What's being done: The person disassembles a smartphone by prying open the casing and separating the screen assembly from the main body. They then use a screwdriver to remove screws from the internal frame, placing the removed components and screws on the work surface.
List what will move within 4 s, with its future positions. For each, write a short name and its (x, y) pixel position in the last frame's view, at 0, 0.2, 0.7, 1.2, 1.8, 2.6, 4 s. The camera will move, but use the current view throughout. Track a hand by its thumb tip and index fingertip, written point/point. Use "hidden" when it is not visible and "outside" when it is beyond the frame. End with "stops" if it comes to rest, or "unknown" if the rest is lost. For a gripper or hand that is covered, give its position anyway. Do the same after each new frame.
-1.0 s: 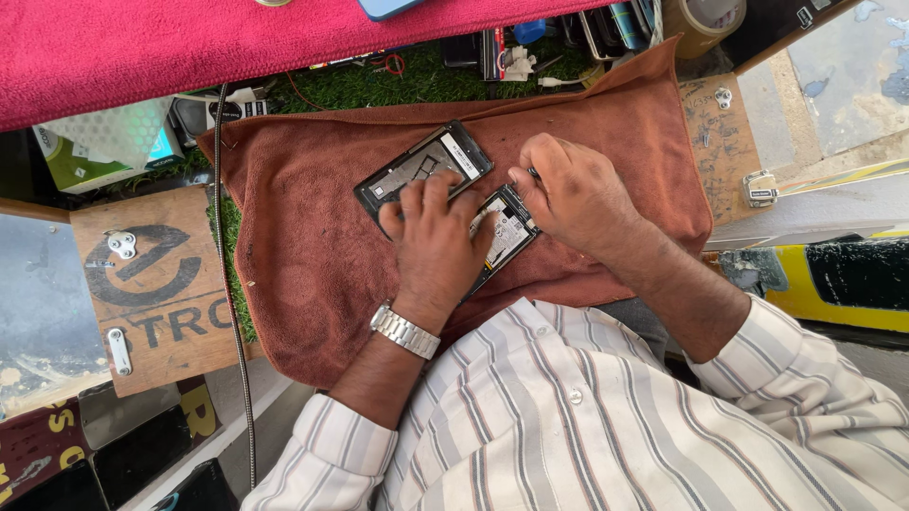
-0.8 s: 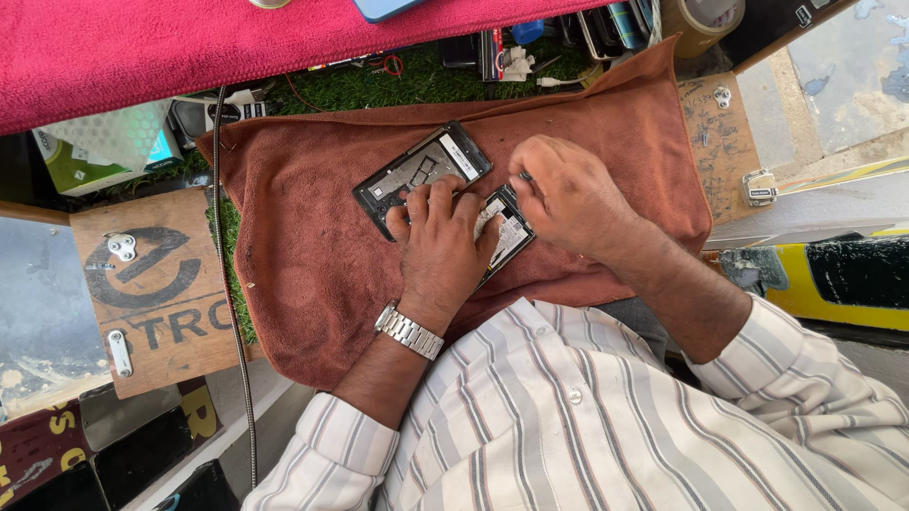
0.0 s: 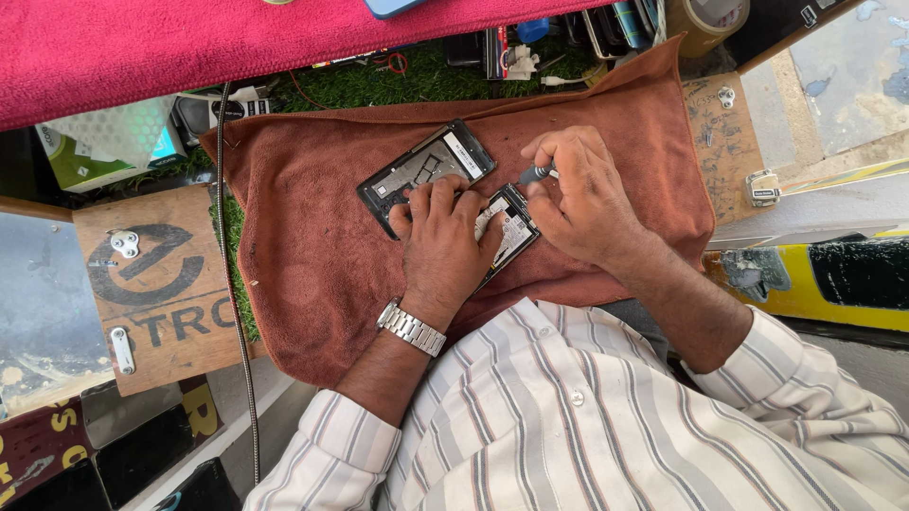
small blue-grey precision screwdriver: (537, 173) (545, 177) (558, 181) (562, 181) (547, 200) (549, 181) (570, 190)
left hand: (502, 221)/(481, 203) (501, 221)/(483, 208) (491, 215)/(482, 209) (463, 204)/(450, 199) (483, 231)/(460, 220) (495, 223)/(475, 208) (442, 204)/(433, 190)
right hand: (549, 184)/(542, 164) (568, 194)/(551, 172) (567, 194)/(571, 166) (558, 184)/(573, 171) (525, 195)/(544, 192) (560, 199)/(551, 171) (562, 197)/(579, 181)

